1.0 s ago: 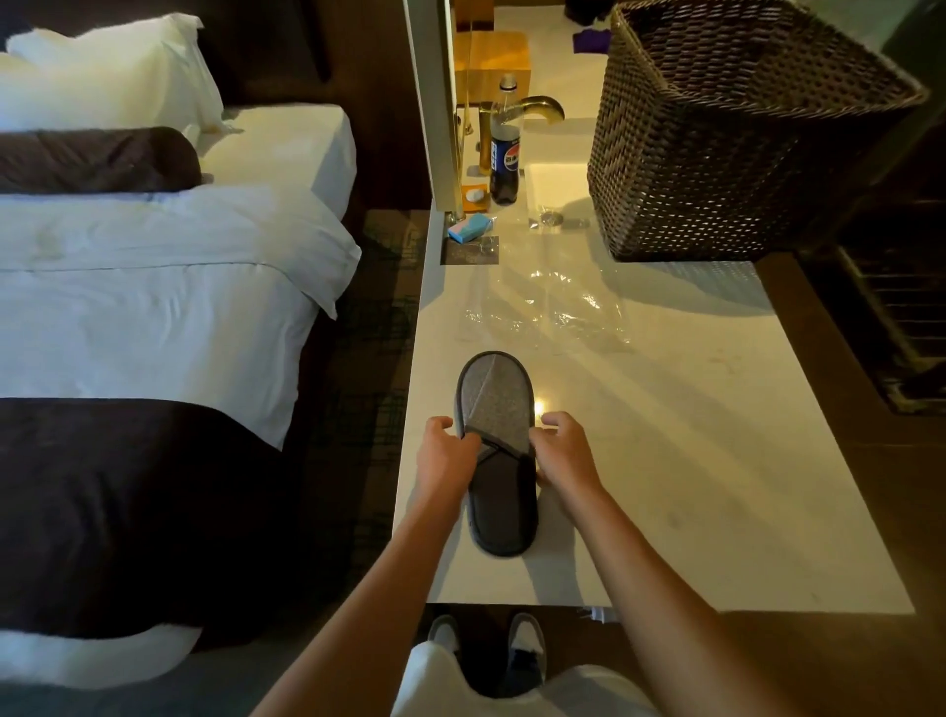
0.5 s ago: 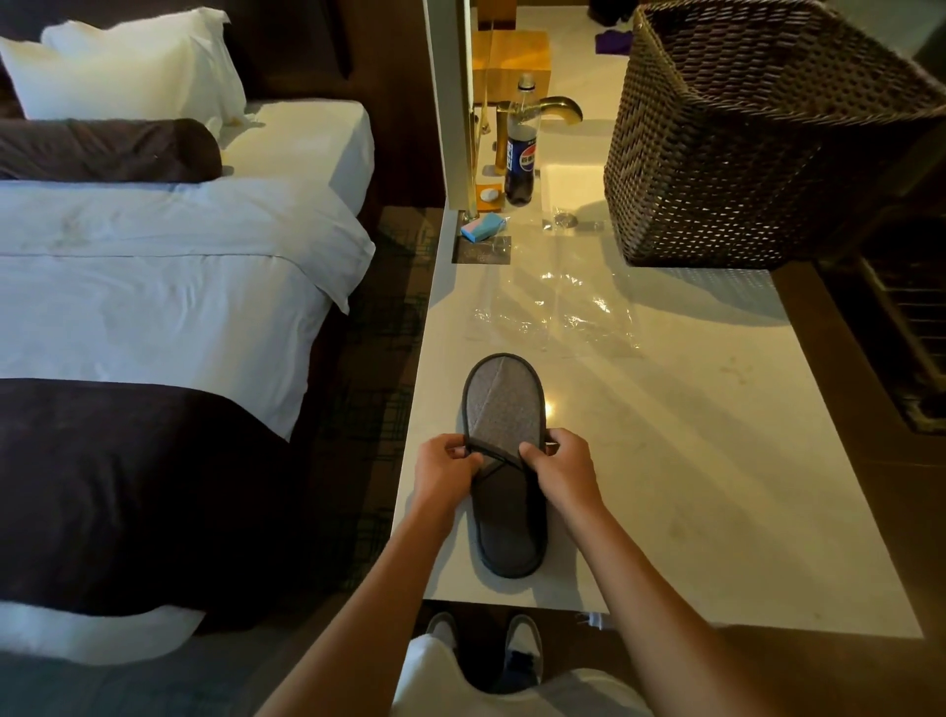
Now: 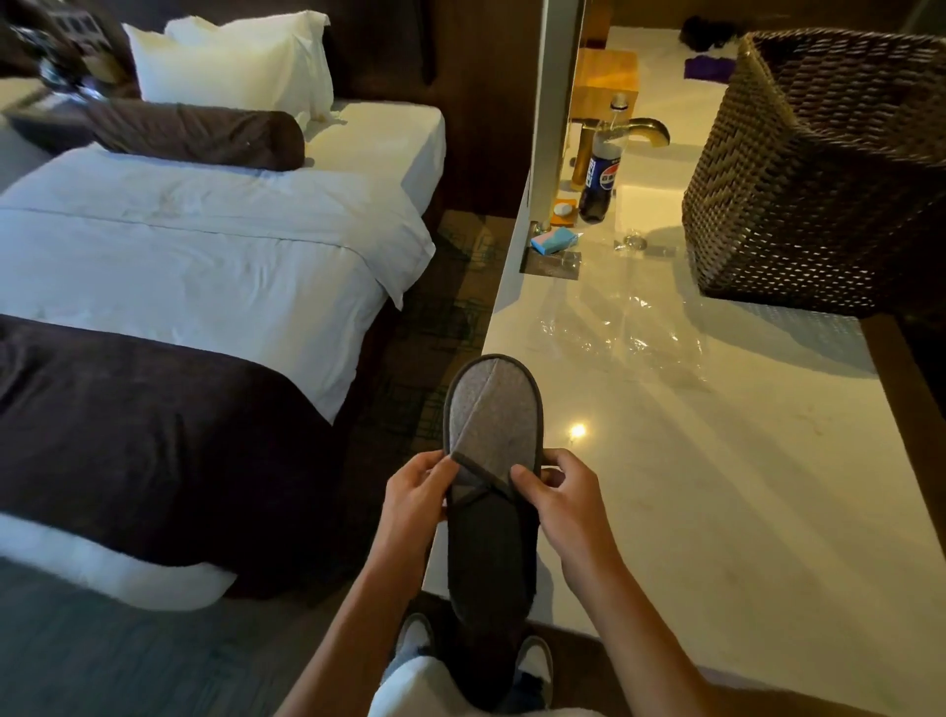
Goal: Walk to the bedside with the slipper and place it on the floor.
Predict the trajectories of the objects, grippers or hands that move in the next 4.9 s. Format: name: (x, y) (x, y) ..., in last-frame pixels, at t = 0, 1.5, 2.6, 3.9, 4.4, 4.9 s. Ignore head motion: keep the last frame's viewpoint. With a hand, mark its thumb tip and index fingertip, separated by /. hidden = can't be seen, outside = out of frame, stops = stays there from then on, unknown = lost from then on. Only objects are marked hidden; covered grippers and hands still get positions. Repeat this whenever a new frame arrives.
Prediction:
gray slipper with dark trim: (492, 488) (352, 270) (412, 119) (472, 299) stops
left hand: (455, 455)/(466, 453) (333, 247)/(336, 248) (402, 102)/(404, 110) (466, 294)/(466, 295) (466, 300)/(465, 300) (470, 299)/(473, 300)
right hand: (512, 466)/(520, 457) (367, 250)/(397, 258) (424, 104)/(441, 111) (477, 291)/(480, 288) (473, 299)/(484, 291) (471, 297)/(476, 294)

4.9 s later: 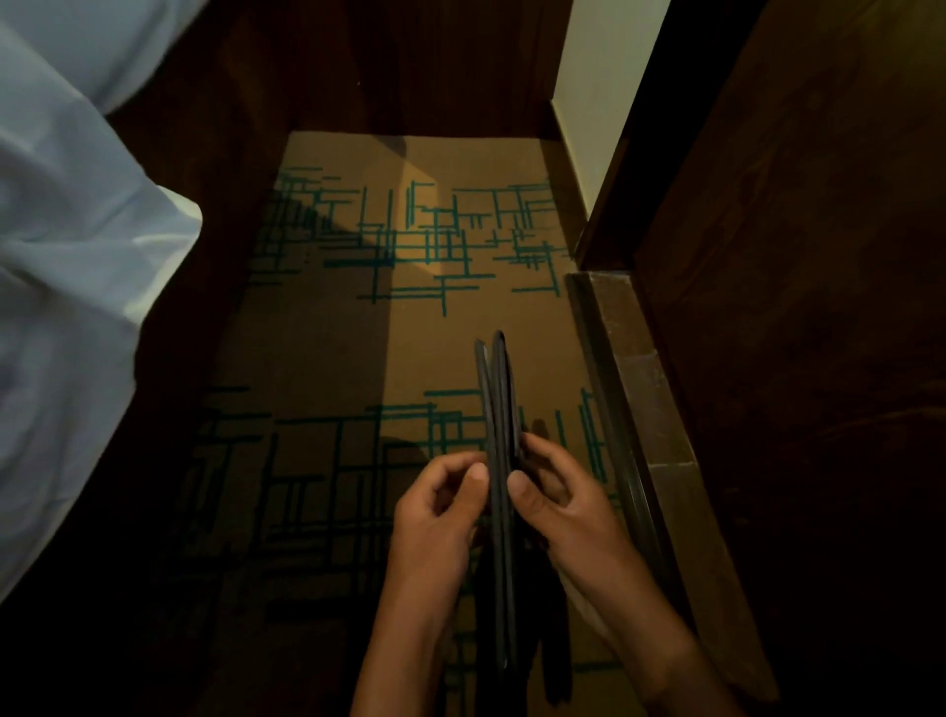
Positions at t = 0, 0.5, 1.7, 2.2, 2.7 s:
gray slipper with dark trim: (507, 495) (511, 533) (551, 542) (510, 557) (487, 532)
gray slipper with dark trim: (492, 500) (493, 533) (454, 492) (466, 437) (476, 434)
left hand: (481, 469)/(494, 465) (506, 509)/(462, 451) (417, 457)/(406, 418) (454, 412)/(455, 394) (478, 411)/(478, 396)
right hand: (503, 481)/(505, 438) (510, 525)/(498, 481) (573, 530)/(586, 491) (518, 592)/(526, 583) (481, 560)/(464, 579)

